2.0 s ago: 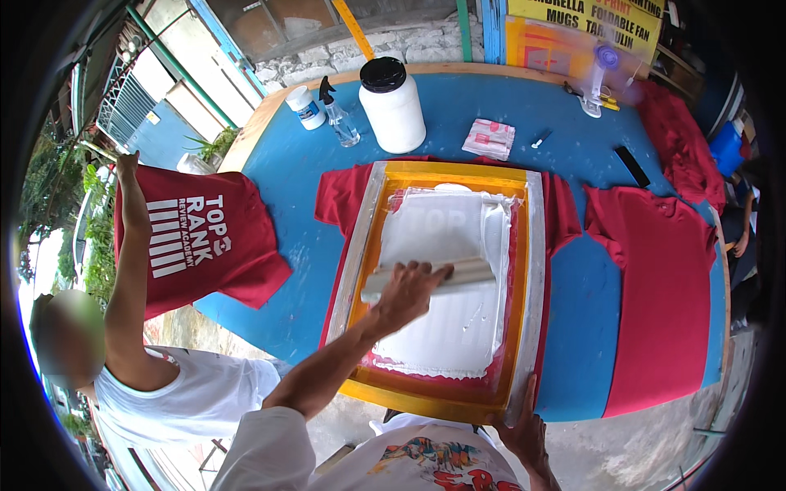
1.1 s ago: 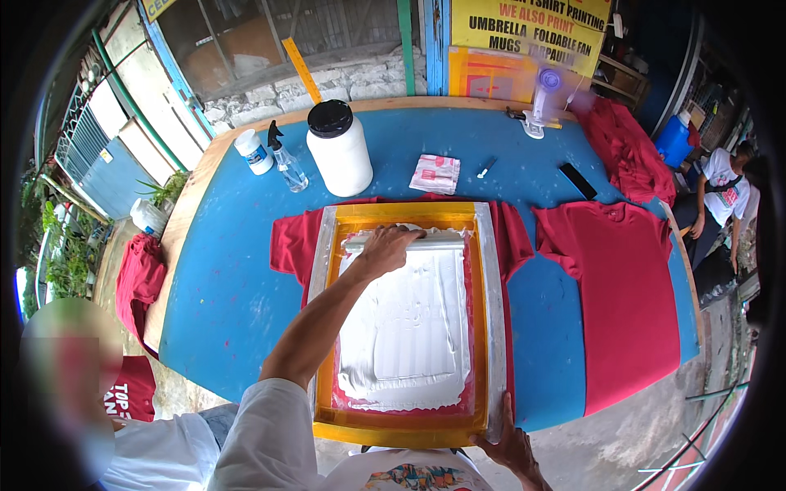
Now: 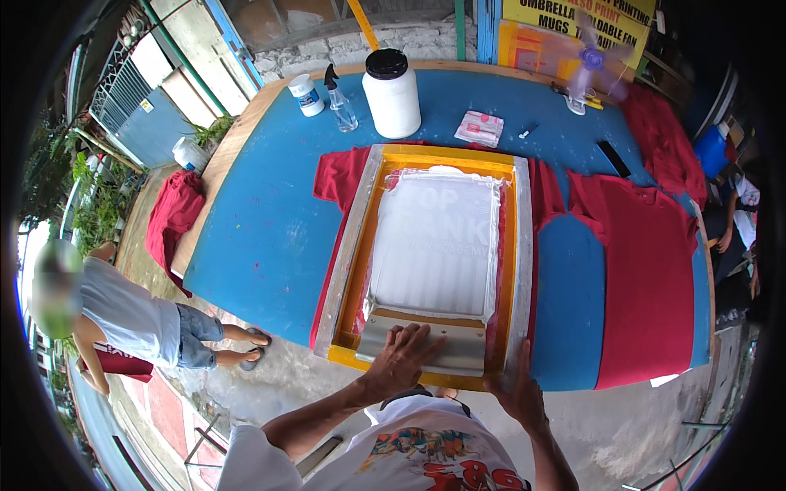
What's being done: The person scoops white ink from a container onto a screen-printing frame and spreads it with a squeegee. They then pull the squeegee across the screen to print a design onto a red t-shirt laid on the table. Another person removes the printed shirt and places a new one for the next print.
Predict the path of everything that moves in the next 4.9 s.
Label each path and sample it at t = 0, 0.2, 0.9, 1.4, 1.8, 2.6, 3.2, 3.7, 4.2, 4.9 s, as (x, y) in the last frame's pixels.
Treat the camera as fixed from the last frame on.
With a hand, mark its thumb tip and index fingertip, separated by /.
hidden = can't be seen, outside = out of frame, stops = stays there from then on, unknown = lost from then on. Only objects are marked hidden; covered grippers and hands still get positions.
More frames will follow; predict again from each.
metal squeegee: (421, 344) (427, 342) (437, 345) (427, 332) (431, 319) (633, 399) (660, 355) (657, 356) (659, 354) (664, 353)
screen-printing frame with yellow tape: (431, 258) (432, 256) (435, 255) (439, 258) (452, 242) (654, 331) (662, 292) (657, 290) (654, 288) (647, 286)
left hand: (419, 368)/(445, 339) (426, 370)/(446, 339) (333, 328)/(328, 329) (307, 296)/(311, 314) (300, 292)/(307, 303) (564, 385)/(546, 381) (606, 353)/(589, 360) (599, 350)/(588, 358) (595, 349)/(582, 363) (597, 348)/(578, 361)
right hand: (486, 386)/(531, 344) (487, 385)/(533, 340) (512, 361)/(539, 339) (539, 347)/(540, 339) (560, 332)/(550, 330) (687, 399)/(670, 407) (698, 350)/(689, 347) (686, 351)/(680, 355) (677, 355)/(678, 347) (672, 351)/(670, 357)

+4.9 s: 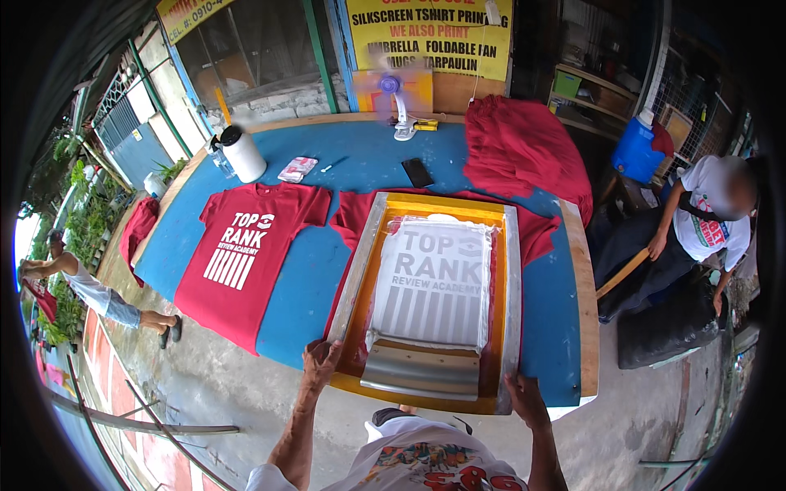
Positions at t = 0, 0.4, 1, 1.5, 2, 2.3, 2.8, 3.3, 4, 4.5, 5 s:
metal squeegee: (421, 368) (421, 368) (426, 354) (427, 352) (426, 345) (420, 341) (420, 379) (427, 350) (438, 230) (430, 255) (423, 343)
left hand: (340, 342)/(333, 354) (380, 357)/(351, 330) (420, 375)/(435, 351) (437, 362)/(450, 337) (427, 347)/(445, 329) (406, 343)/(434, 325) (412, 389)/(436, 375) (418, 372)/(443, 347) (427, 237)/(449, 226) (422, 267)/(443, 253) (413, 353)/(437, 336)
right hand: (504, 380)/(511, 388) (503, 386)/(508, 370) (492, 391)/(514, 351) (493, 388)/(513, 345) (483, 389)/(504, 339) (480, 407)/(520, 363) (477, 412)/(518, 368) (476, 415)/(518, 373) (473, 415)/(519, 379) (475, 413)/(519, 373) (474, 412)/(516, 369)

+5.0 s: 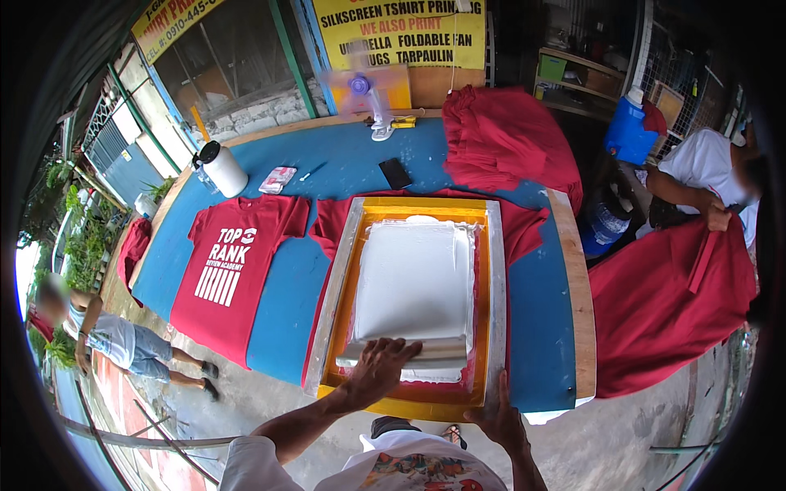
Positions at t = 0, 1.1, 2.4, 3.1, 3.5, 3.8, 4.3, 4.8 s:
metal squeegee: (403, 354) (406, 366) (421, 383) stops
left hand: (396, 363)/(419, 345) (400, 387)/(423, 364) (389, 410)/(401, 373) (387, 401)/(405, 357) (540, 411)/(549, 377) (588, 361)/(585, 334) (570, 364)/(577, 337) (588, 339)/(590, 318)
right hand: (465, 419)/(506, 373) (471, 413)/(509, 369) (512, 430)/(559, 429) (546, 440)/(548, 450) (540, 462)/(535, 471) (554, 458)/(554, 462) (578, 446)/(579, 442) (630, 411)/(620, 422)

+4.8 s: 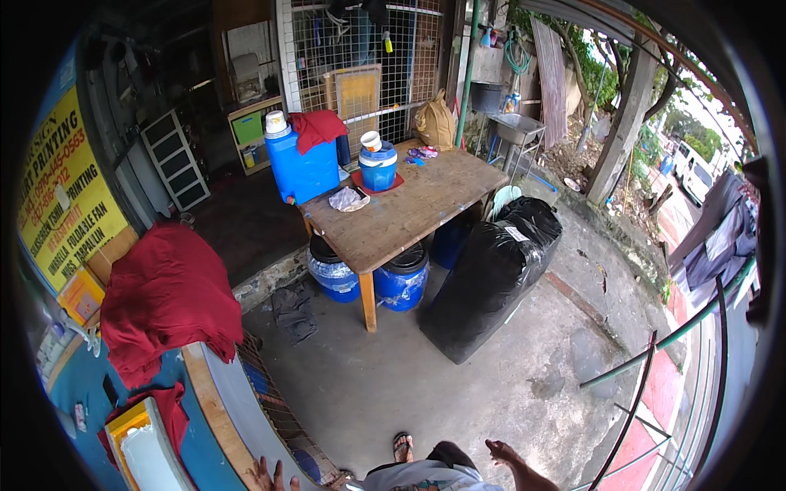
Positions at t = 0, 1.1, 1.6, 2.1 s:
left hand: (295, 478)/(280, 461) (385, 432)/(387, 438) (306, 413)/(309, 418) (347, 424)/(357, 430)
right hand: (485, 441)/(487, 449) (427, 341)/(422, 332) (352, 320)/(352, 317) (350, 311)/(358, 314)

